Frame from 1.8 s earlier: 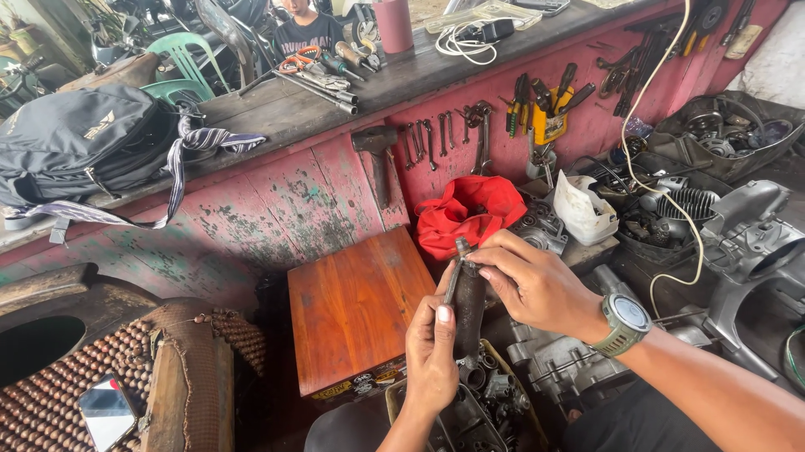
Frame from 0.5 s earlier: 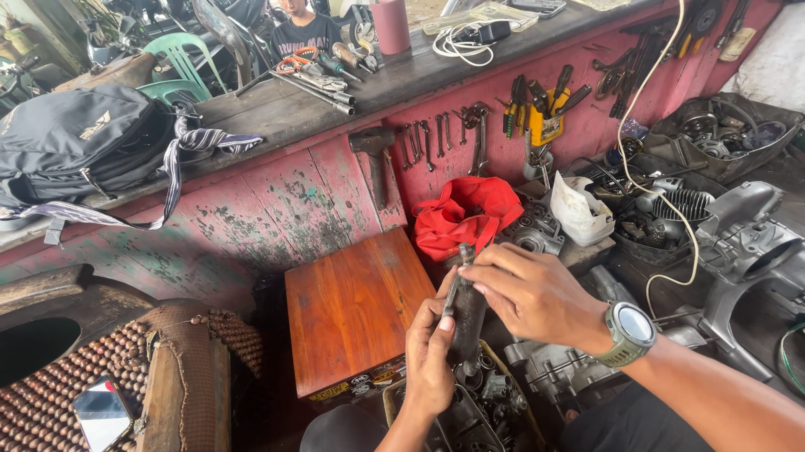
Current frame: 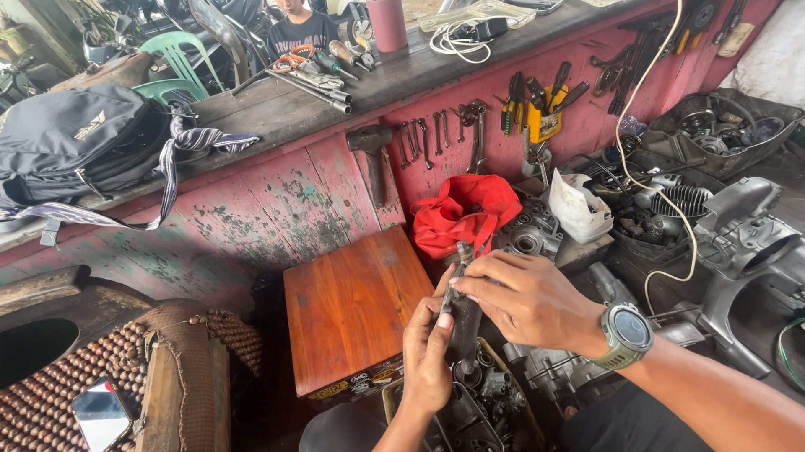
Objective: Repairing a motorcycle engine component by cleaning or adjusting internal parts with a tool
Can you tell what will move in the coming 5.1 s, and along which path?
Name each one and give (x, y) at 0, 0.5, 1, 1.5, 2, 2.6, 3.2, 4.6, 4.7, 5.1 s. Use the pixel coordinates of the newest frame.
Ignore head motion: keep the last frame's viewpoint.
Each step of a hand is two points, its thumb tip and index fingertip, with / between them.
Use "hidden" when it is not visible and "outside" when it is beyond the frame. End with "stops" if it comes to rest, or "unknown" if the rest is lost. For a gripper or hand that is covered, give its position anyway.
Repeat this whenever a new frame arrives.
right hand: (473, 292)/(456, 283) (485, 272)/(466, 268) (482, 287)/(462, 280) (474, 297)/(459, 289) (474, 305)/(458, 296) (473, 305)/(457, 295) (474, 305)/(457, 294) (478, 298)/(458, 291) (478, 299)/(458, 292) (473, 309)/(454, 305)

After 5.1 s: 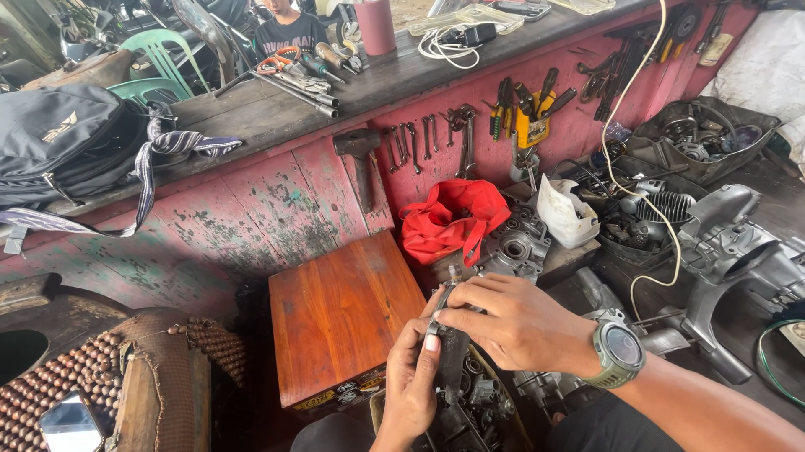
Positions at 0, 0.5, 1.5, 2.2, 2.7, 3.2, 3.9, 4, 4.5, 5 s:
left hand: (435, 338)/(453, 336) (431, 338)/(445, 341) (431, 340)/(443, 341) (428, 340)/(442, 341) (429, 340)/(441, 342) (428, 343)/(438, 346) (419, 335)/(435, 333) (418, 335)/(434, 334) (404, 339)/(426, 337) (415, 342)/(431, 340)
right hand: (461, 322)/(441, 318) (470, 300)/(451, 294) (464, 293)/(459, 298) (459, 309)/(449, 300) (457, 304)/(451, 297) (459, 309)/(449, 295) (458, 298)/(445, 287) (465, 288)/(449, 278) (488, 264)/(477, 249) (473, 283)/(469, 276)

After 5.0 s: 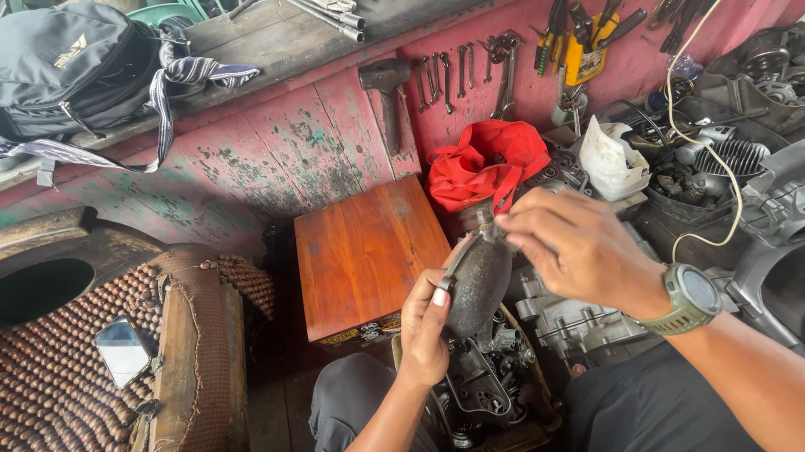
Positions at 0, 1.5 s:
left hand: (442, 294)/(459, 292) (468, 301)/(472, 306)

